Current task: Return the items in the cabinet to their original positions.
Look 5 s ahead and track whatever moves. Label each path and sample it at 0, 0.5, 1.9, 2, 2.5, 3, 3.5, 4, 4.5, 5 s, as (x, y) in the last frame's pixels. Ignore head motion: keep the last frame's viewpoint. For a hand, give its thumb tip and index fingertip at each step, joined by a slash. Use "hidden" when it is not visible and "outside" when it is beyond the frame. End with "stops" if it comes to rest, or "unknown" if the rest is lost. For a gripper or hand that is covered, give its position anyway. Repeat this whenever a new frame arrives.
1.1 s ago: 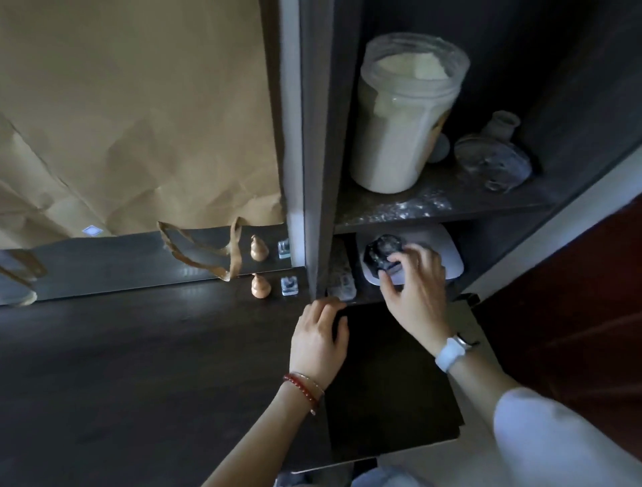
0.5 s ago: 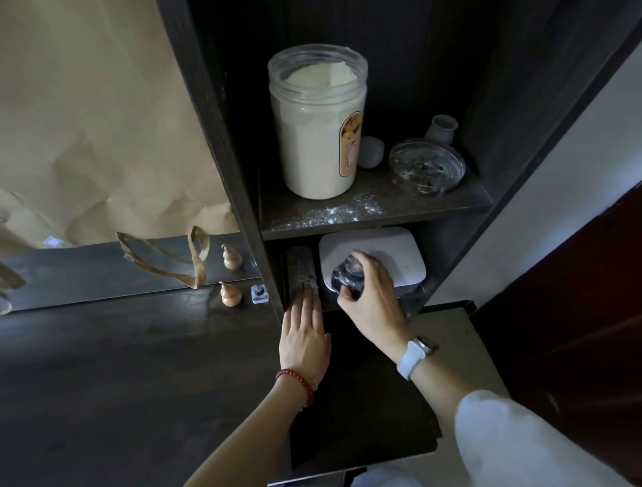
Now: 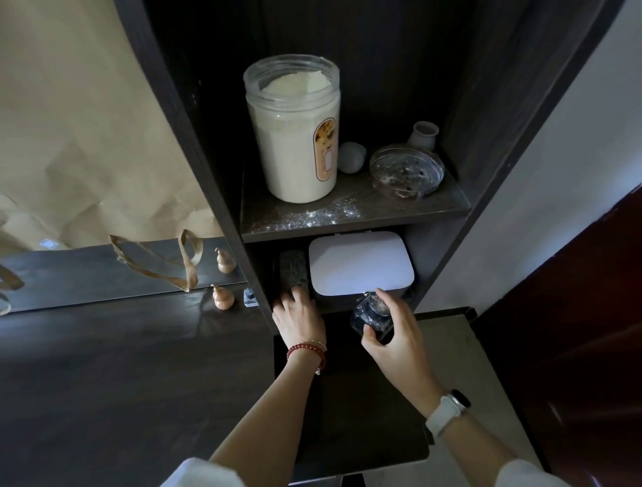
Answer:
small dark glass ink bottle: (372, 314) (380, 362) (375, 383) (345, 386) outside outside outside outside outside hidden
silver pill blister pack: (293, 273) (282, 356) (340, 389) stops
left hand: (307, 302)/(295, 294) (280, 407)/(277, 376) (325, 409)/(325, 384) (295, 406)/(294, 383) outside outside outside outside outside (269, 347)/(287, 323)
right hand: (364, 329)/(374, 290) (376, 372)/(382, 332) (373, 397)/(378, 360) (346, 399)/(349, 359) (48, 482)/(32, 438) outside outside outside outside/(9, 331) (314, 353)/(323, 331)

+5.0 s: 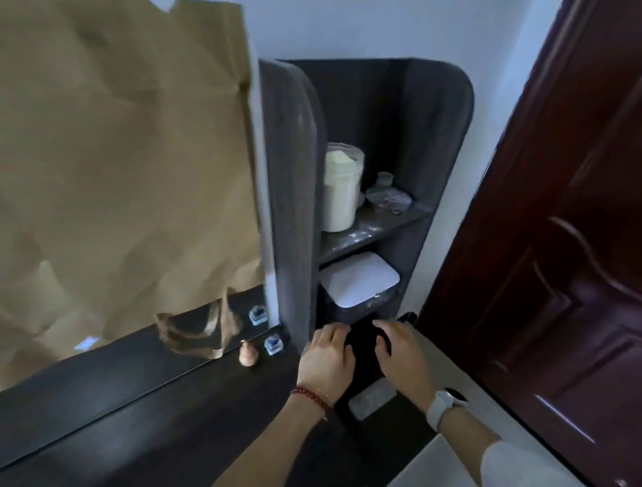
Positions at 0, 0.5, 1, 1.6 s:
white jewelry box with gold clasp: (359, 279) (361, 276) (371, 300) (291, 415)
left hand: (347, 345)/(346, 326) (359, 293)/(322, 288) (363, 317)/(323, 309) (269, 451)/(232, 421)
right hand: (377, 337)/(373, 321) (392, 277)/(399, 266) (397, 303)/(404, 298) (319, 427)/(337, 406)

